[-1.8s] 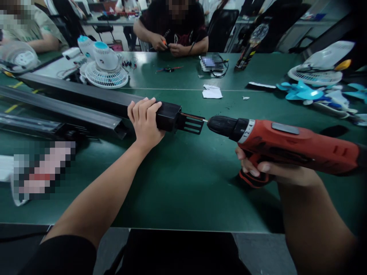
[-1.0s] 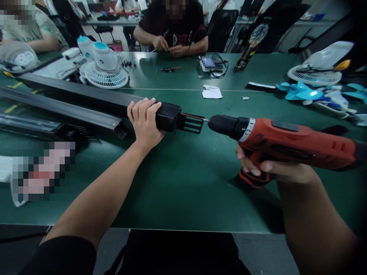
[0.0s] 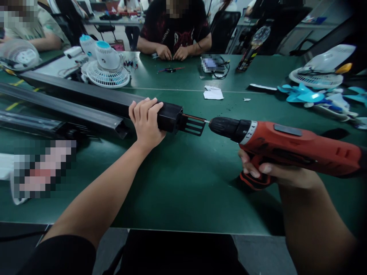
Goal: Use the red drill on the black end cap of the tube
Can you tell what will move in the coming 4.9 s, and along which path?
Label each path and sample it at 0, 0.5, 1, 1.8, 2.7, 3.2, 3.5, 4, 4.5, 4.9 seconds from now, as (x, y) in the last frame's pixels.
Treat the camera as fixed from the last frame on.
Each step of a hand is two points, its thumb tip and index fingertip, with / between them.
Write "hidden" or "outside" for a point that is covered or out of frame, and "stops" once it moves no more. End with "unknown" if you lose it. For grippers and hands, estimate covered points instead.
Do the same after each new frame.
right hand: (259, 169)/(245, 159) (264, 166)/(245, 146) (263, 166)/(250, 138) (258, 166)/(247, 151) (260, 166)/(248, 147) (258, 166)/(247, 151) (262, 167)/(247, 147) (265, 167)/(246, 150) (264, 165)/(247, 148) (262, 164)/(249, 142)

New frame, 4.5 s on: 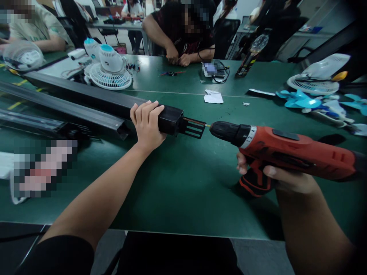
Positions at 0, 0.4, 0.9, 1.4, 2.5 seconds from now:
red cordless drill: (281, 151) (280, 151) (280, 150) (284, 152) (291, 149)
left hand: (166, 122)/(163, 108) (165, 122)/(163, 108) (165, 122)/(162, 108) (165, 124)/(162, 106) (184, 137)/(182, 117)
right hand: (262, 168)/(246, 151) (260, 167)/(248, 146) (260, 168)/(248, 154) (268, 167)/(248, 151) (280, 160)/(259, 145)

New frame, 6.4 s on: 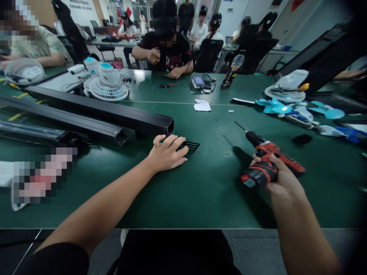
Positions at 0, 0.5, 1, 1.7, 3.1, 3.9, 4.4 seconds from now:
long black square tube: (103, 110) (103, 110) (103, 110) (101, 110) (90, 100) (89, 104) (89, 104)
left hand: (182, 156)/(184, 151) (181, 150)/(179, 137) (177, 148)/(176, 136) (166, 135)/(177, 125) (153, 121)/(158, 113) (169, 129)/(164, 123) (158, 141)/(154, 138)
right hand: (262, 151)/(259, 156) (268, 152)/(263, 158) (255, 184)/(266, 173) (194, 165)/(190, 162) (195, 168)/(191, 167) (195, 174)/(191, 173) (192, 166)/(199, 147)

